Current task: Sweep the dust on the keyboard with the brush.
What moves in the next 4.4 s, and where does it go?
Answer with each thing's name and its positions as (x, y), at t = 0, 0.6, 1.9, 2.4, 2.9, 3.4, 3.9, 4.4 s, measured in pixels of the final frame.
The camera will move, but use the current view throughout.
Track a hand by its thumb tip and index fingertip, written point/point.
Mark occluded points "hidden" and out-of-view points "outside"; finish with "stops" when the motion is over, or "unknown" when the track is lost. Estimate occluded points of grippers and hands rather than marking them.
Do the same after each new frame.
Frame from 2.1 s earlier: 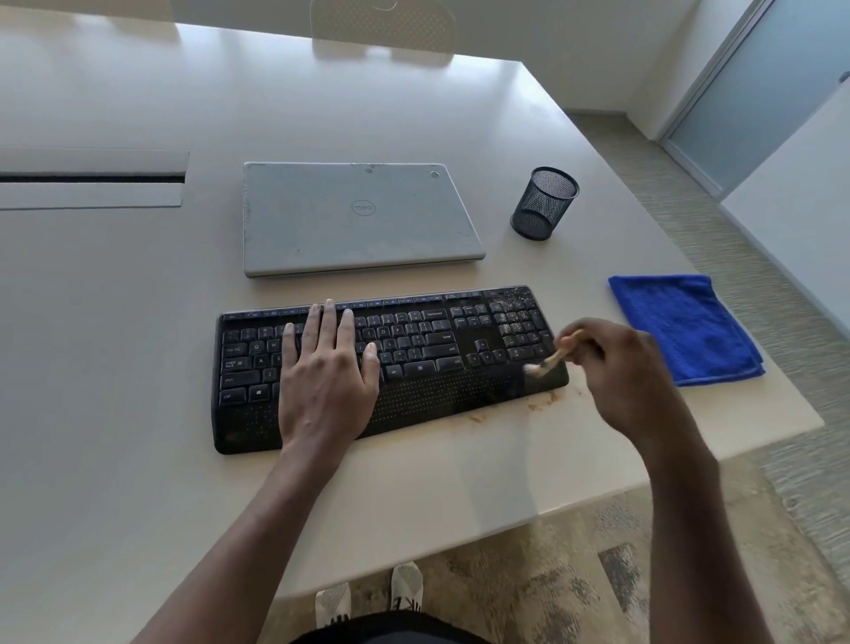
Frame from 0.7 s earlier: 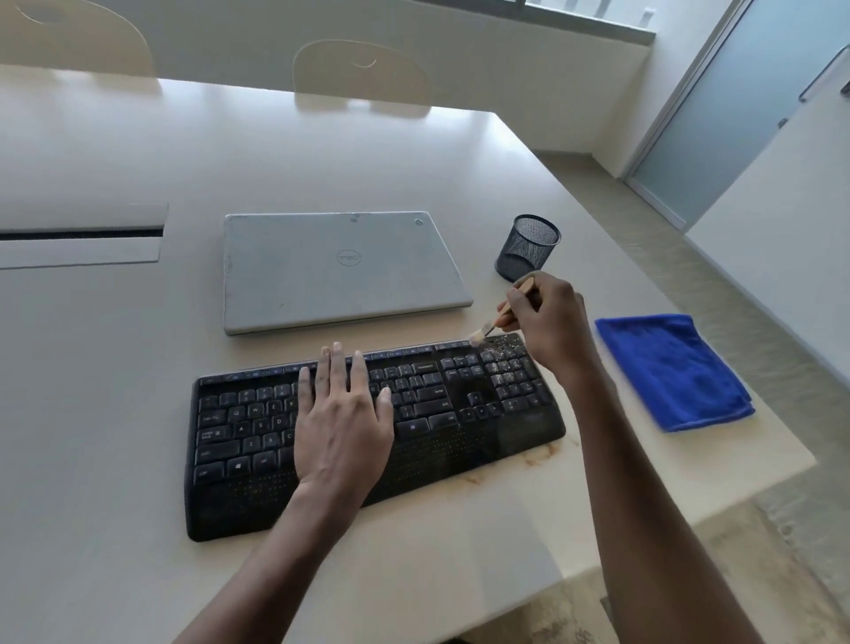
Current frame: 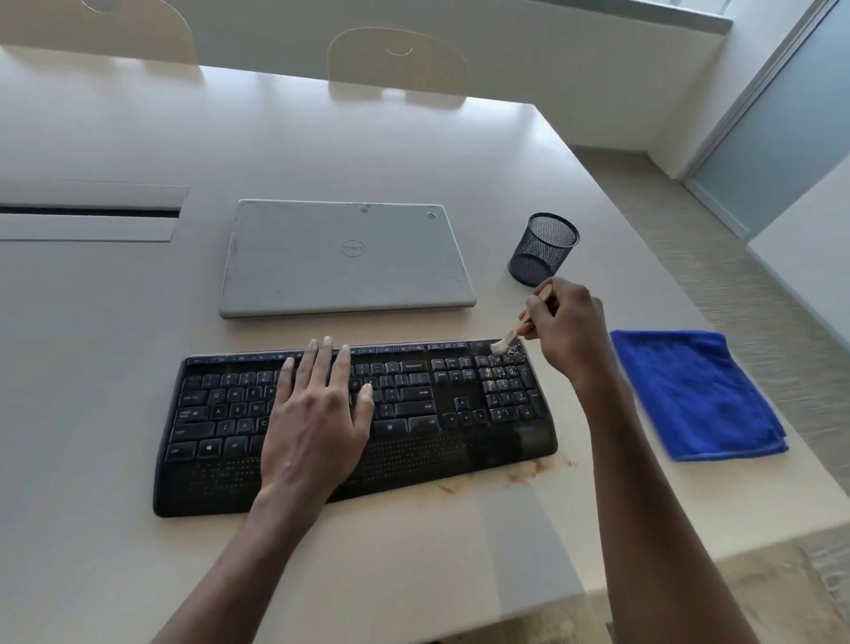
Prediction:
small wooden-handled brush: (522, 320) (524, 307) (553, 328) (500, 328) (539, 327) (512, 342) (502, 333) (521, 343)
right hand: (534, 290)/(528, 300) (535, 280)/(529, 293) (575, 303)/(568, 315) (519, 311)/(506, 318) (551, 308)/(538, 316) (520, 302)/(515, 324) (511, 305)/(506, 324) (531, 305)/(526, 326)

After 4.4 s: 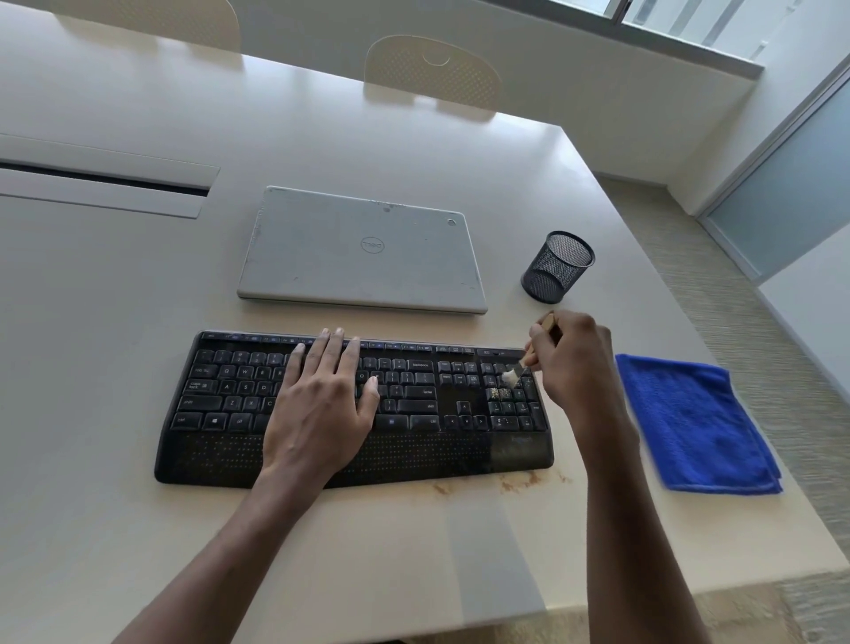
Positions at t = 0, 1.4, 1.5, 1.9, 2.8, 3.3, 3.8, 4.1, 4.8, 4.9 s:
small wooden-handled brush: (529, 353) (547, 354) (548, 345) (502, 331) (527, 337) (508, 343) (500, 348) (509, 344) (546, 354) (540, 344)
right hand: (542, 318)/(535, 337) (560, 322)/(550, 334) (565, 317)/(554, 328) (522, 317)/(507, 321) (538, 325)/(522, 333) (530, 330)/(513, 336) (529, 334)/(512, 344) (531, 329)/(514, 337) (563, 331)/(548, 345) (553, 323)/(540, 338)

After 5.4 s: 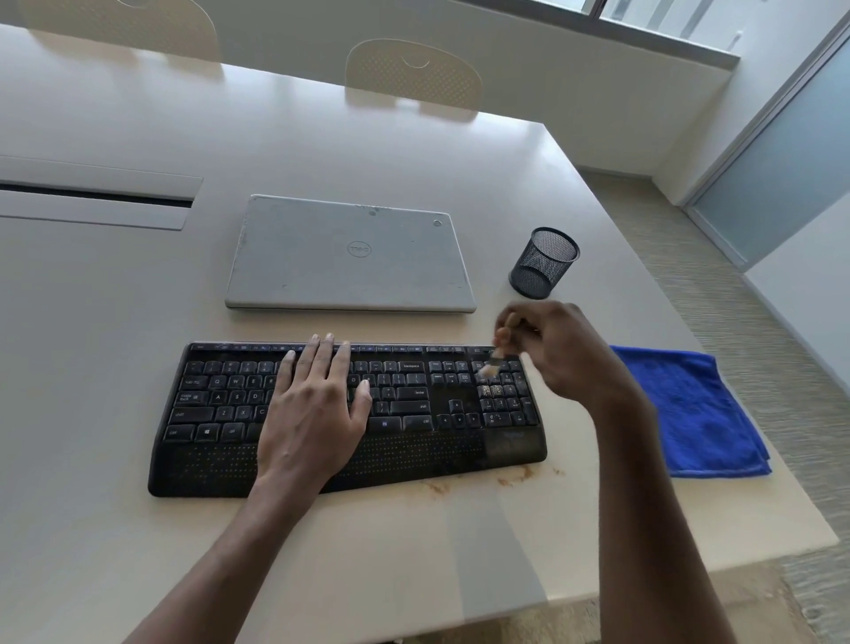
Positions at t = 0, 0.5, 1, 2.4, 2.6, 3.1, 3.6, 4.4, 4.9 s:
small wooden-handled brush: (501, 347) (489, 352) (512, 352) (558, 359) (550, 362) (548, 343) (544, 352) (546, 349) (552, 356)
right hand: (510, 333)/(500, 345) (510, 337)/(495, 348) (535, 336)/(522, 346) (566, 327)/(559, 340) (559, 335)/(551, 347) (560, 320)/(550, 330) (552, 326)/(544, 339) (555, 318)/(547, 331) (558, 326)/(551, 337)

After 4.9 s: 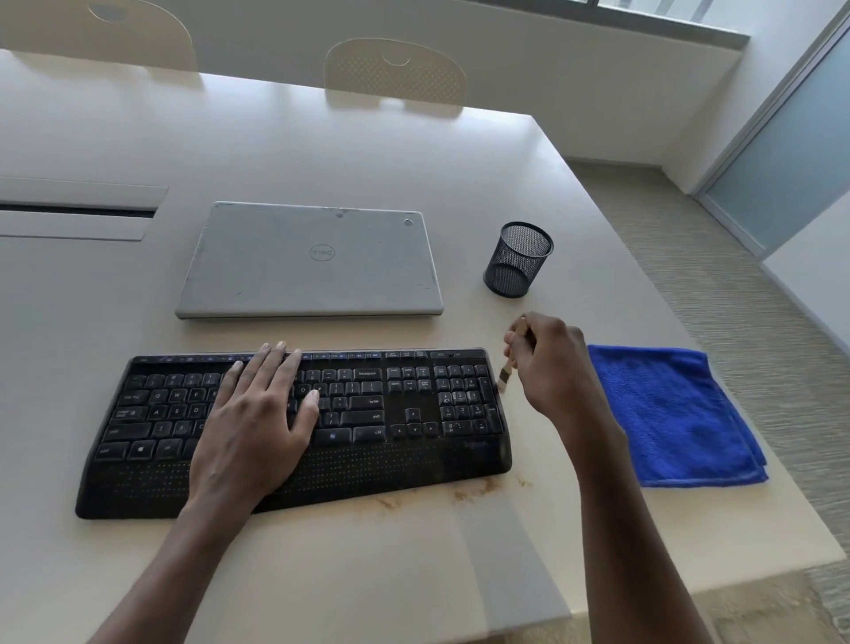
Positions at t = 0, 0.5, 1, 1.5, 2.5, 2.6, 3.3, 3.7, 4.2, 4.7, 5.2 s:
small wooden-handled brush: (511, 359) (498, 360) (489, 386) (475, 365) (457, 388) (444, 365) (458, 366) (458, 375) (479, 378) (500, 377) (485, 359)
right hand: (516, 326)/(510, 339) (505, 344)/(497, 357) (492, 352)/(488, 374) (484, 343)/(472, 357) (472, 356)/(453, 369) (458, 343)/(440, 354) (485, 345)/(464, 361) (485, 354)/(464, 366) (493, 358)/(477, 374) (511, 353)/(494, 366) (499, 333)/(490, 353)

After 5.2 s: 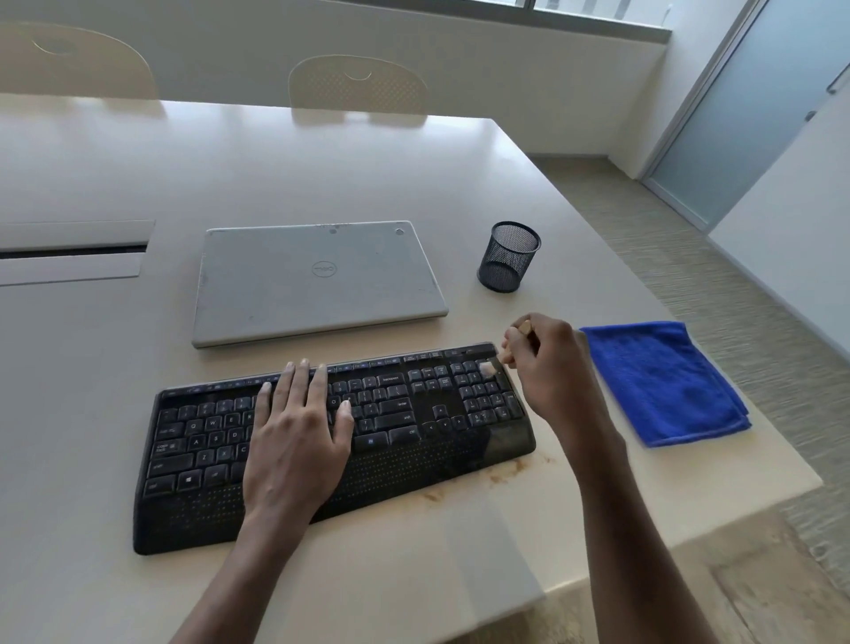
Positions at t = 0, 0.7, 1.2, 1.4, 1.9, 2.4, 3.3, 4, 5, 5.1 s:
small wooden-handled brush: (506, 351) (490, 355) (485, 367) (484, 355) (487, 375) (482, 349) (481, 367) (491, 364) (498, 379) (502, 383)
left hand: (342, 406)/(313, 369) (342, 407)/(314, 370) (343, 405)/(314, 369) (343, 405)/(313, 370) (340, 403)/(313, 368) (359, 399)/(331, 365) stops
right hand: (516, 325)/(510, 345) (499, 334)/(492, 351) (488, 339)/(484, 355) (491, 332)/(486, 348) (486, 338)/(484, 352) (483, 328)/(479, 339) (486, 346)/(481, 358) (498, 342)/(493, 356) (513, 363)/(499, 377) (517, 363)/(505, 378)

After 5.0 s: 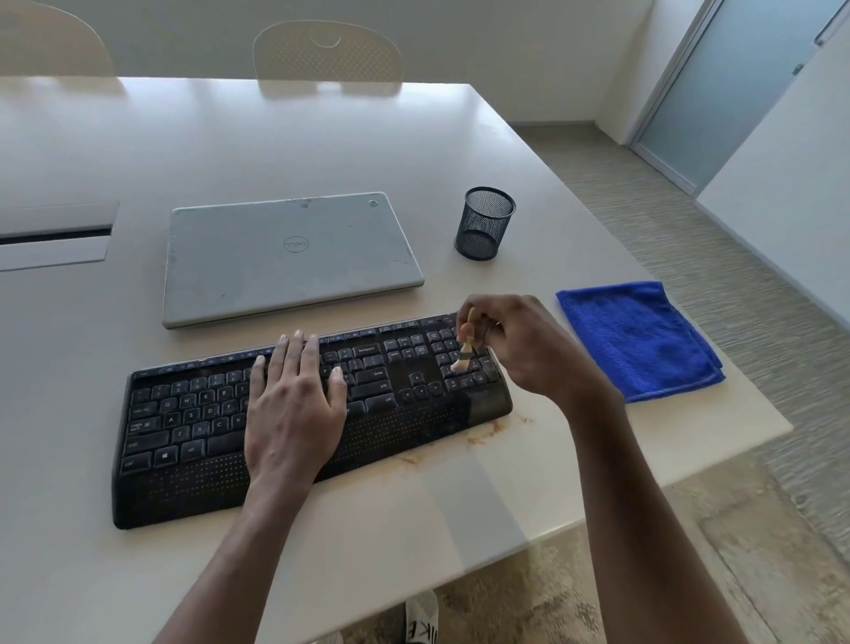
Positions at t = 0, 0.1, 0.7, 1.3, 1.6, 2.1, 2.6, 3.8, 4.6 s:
small wooden-handled brush: (467, 341) (472, 345) (491, 312) (492, 336) (486, 327) (494, 336) (507, 346) (493, 306) (513, 337)
right hand: (482, 325)/(468, 339) (486, 325)/(475, 340) (494, 287)/(492, 306) (492, 305)/(491, 320) (488, 301)/(486, 317) (496, 296)/(495, 312) (510, 311)/(506, 328) (501, 284)/(495, 296) (518, 304)/(511, 317)

